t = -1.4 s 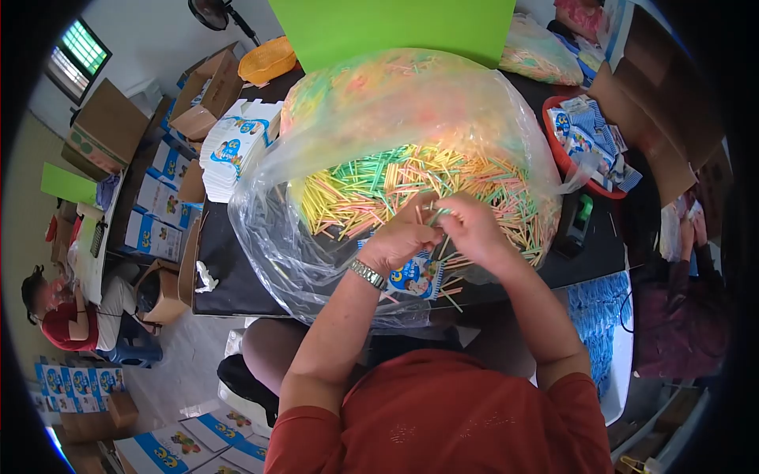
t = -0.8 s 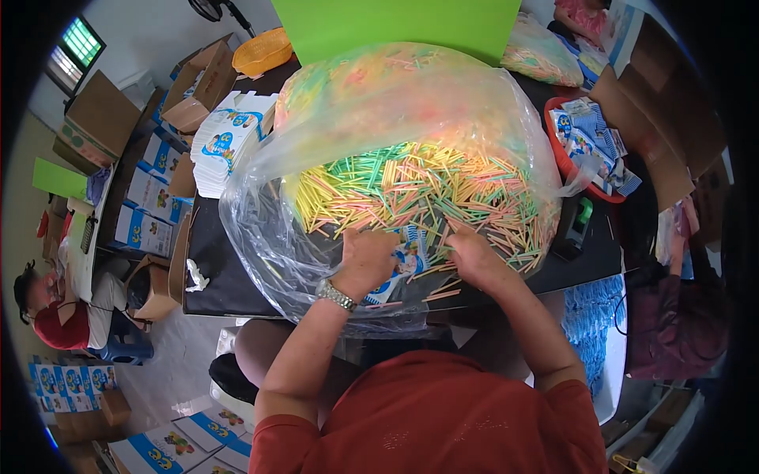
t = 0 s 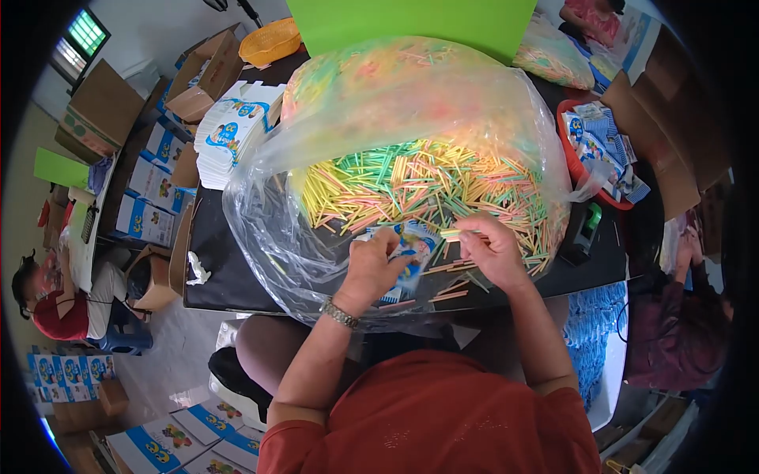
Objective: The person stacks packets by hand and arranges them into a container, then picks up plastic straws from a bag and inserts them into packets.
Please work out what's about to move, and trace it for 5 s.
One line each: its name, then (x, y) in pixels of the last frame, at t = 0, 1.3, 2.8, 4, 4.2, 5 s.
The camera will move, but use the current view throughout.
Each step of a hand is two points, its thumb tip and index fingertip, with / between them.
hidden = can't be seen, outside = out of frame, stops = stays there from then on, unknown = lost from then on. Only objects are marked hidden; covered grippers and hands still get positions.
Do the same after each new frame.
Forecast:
blue and white packet: (406, 258) (397, 253) (291, 238) stops
small bunch of colored straws: hidden hidden (429, 163) (389, 202) (397, 212) (404, 223)
left hand: (405, 253)/(394, 248) (402, 273)/(403, 250) (417, 181)/(423, 187) (376, 185)/(382, 188) (376, 195)/(391, 194) (383, 200)/(397, 202)
right hand: (459, 238)/(454, 231) (433, 270)/(438, 214) (432, 177)/(426, 175) (419, 230)/(429, 231) (429, 229)/(432, 192) (410, 241)/(417, 242)

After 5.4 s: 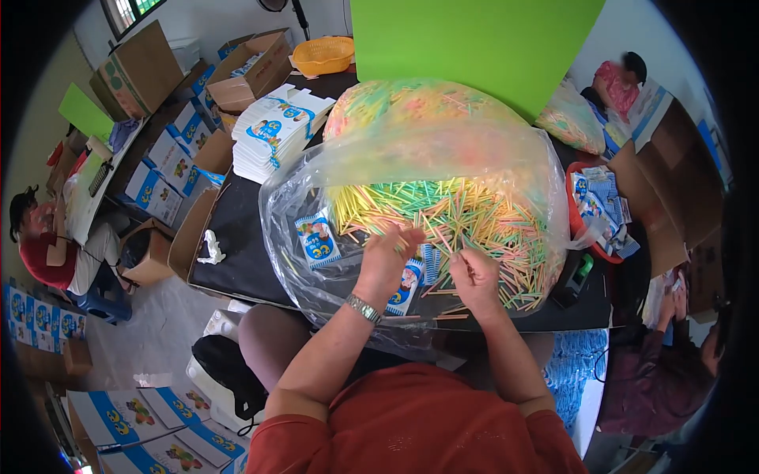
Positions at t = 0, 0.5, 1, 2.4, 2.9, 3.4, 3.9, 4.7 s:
blue and white packet: (404, 288) (404, 288) (404, 288) (403, 276) (401, 260) (398, 270) (399, 283) (407, 296)
small bunch of colored straws: (406, 243) (452, 283) (466, 262) (442, 255) (445, 251) (438, 243) (436, 248) (430, 281)
left hand: (400, 228)/(412, 230) (448, 294)/(455, 285) (399, 274)/(379, 257) (404, 252)/(402, 250) (397, 242)/(396, 239) (402, 259)/(394, 262) (407, 269)/(409, 269) (418, 290)/(417, 288)
right hand: (448, 258)/(457, 271) (451, 272)/(455, 256) (472, 280)/(466, 275) (446, 258)/(443, 252) (453, 254)/(449, 246) (451, 248)/(447, 239) (451, 253)/(447, 246) (448, 286)/(442, 279)

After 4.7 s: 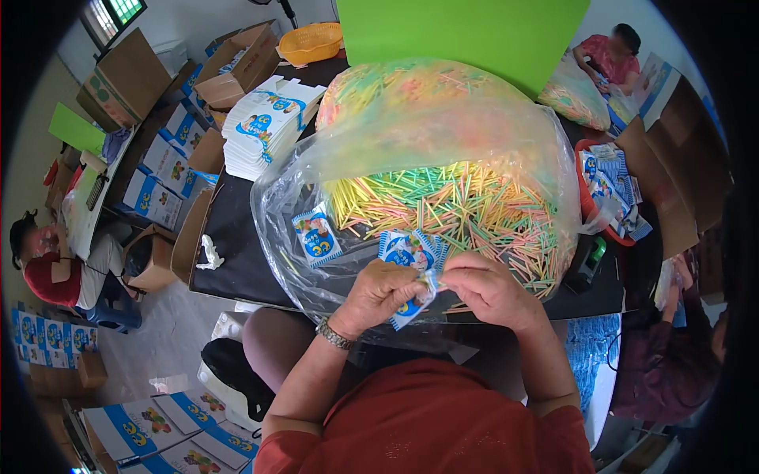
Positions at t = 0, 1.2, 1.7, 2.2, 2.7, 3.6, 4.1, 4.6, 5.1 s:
blue and white packet: (413, 296) (322, 243) (298, 238) stops
small bunch of colored straws: hidden hidden hidden hidden hidden (482, 194) (432, 192) (458, 256) (462, 283)
left hand: (424, 289)/(423, 286) (322, 253)/(301, 238) (374, 260)/(374, 244) (434, 277)/(436, 256) (421, 285)/(429, 270) (481, 212)/(460, 189) (427, 178)/(442, 185) (473, 290)/(481, 280) (445, 281)/(446, 254)
right hand: (456, 284)/(449, 277) (343, 249)/(339, 249) (473, 240)/(473, 227) (462, 197)/(452, 182) (470, 196)/(458, 178) (484, 194)/(479, 186) (479, 216)/(483, 188) (465, 283)/(466, 272) (474, 286)/(473, 283)

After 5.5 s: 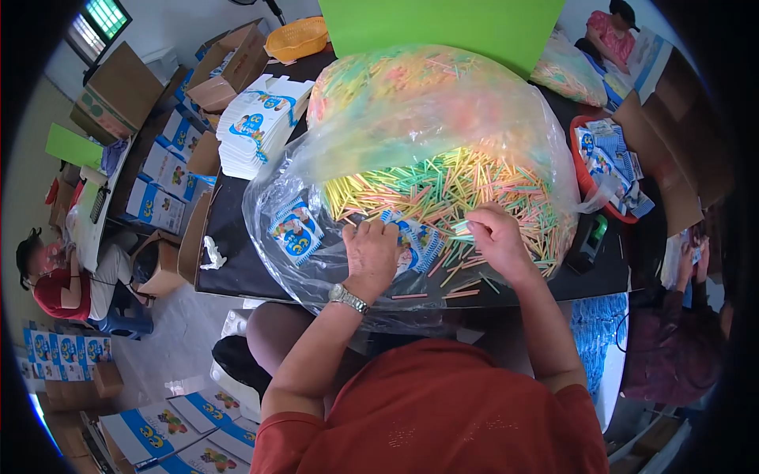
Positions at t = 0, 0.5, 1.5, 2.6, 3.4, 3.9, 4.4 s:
blue and white packet: (401, 251) (394, 252) (409, 250) (297, 234) stops
small bunch of colored straws: (464, 229) (411, 229) hidden hidden hidden hidden hidden
small bunch of colored straws: hidden hidden hidden hidden (471, 158) (419, 174) (449, 217)
left hand: (399, 249)/(393, 236) (398, 241)/(382, 241) (396, 265)/(398, 249) (400, 288)/(408, 265) (466, 197)/(449, 169) (420, 163)/(434, 167) (461, 254)/(468, 236)
right hand: (472, 227)/(469, 218) (426, 240)/(419, 236) (427, 273)/(425, 245) (482, 216)/(474, 186) (475, 170)/(473, 162) (464, 194)/(470, 155) (451, 247)/(445, 221)

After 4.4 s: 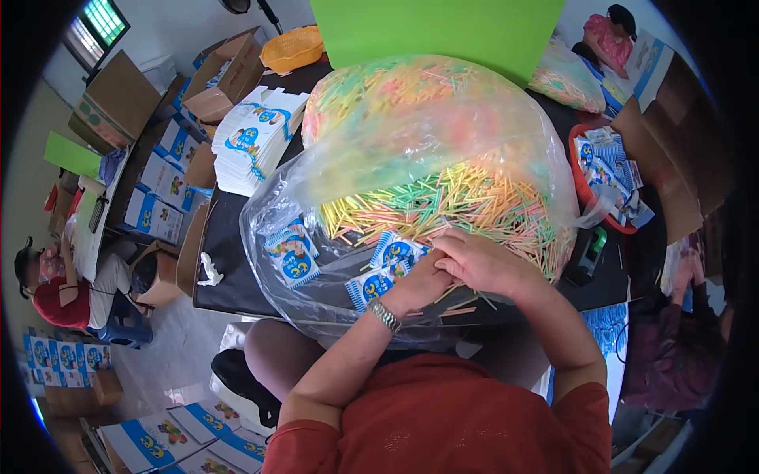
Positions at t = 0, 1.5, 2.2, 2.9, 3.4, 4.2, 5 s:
blue and white packet: (397, 257) (403, 265) (398, 265) (402, 264) (407, 267) (419, 292) (309, 267)
small bunch of colored straws: (445, 237) (431, 267) (423, 255) (437, 245) (424, 243) hidden hidden
left hand: (457, 274)/(464, 255) (395, 260)/(390, 255) (400, 249)/(391, 249) (399, 251)/(394, 247) (404, 254)/(402, 252) (419, 281)/(423, 266) (317, 274)/(306, 261)
right hand: (447, 268)/(441, 242) (440, 262)/(440, 263) (432, 253)/(432, 250) (446, 245)/(444, 243) (441, 261)/(437, 250) (439, 284)/(433, 258) (459, 277)/(459, 266)

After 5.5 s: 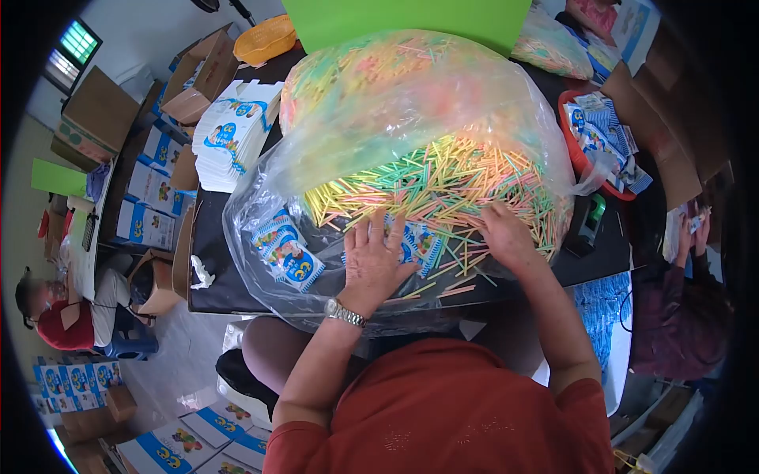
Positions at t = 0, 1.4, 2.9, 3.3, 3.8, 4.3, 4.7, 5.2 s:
blue and white packet: (383, 265) (383, 265) (383, 265) (393, 259) (383, 266) (391, 272) (399, 274) (404, 276)
small bunch of colored straws: hidden (398, 183) (476, 229) (436, 241) (430, 213) (420, 236) (425, 243) (434, 234)
left hand: (410, 267)/(403, 226) (395, 201)/(381, 185) (394, 263)/(377, 235) (390, 244)/(384, 233) (390, 248)/(386, 248) (391, 257)/(391, 250) (397, 261)/(396, 252) (398, 266)/(397, 253)
right hand: (484, 231)/(487, 219) (404, 191)/(404, 185) (484, 235)/(481, 234) (440, 240)/(438, 239) (436, 215)/(431, 211) (432, 235)/(424, 232) (432, 244)/(424, 241) (443, 234)/(437, 234)

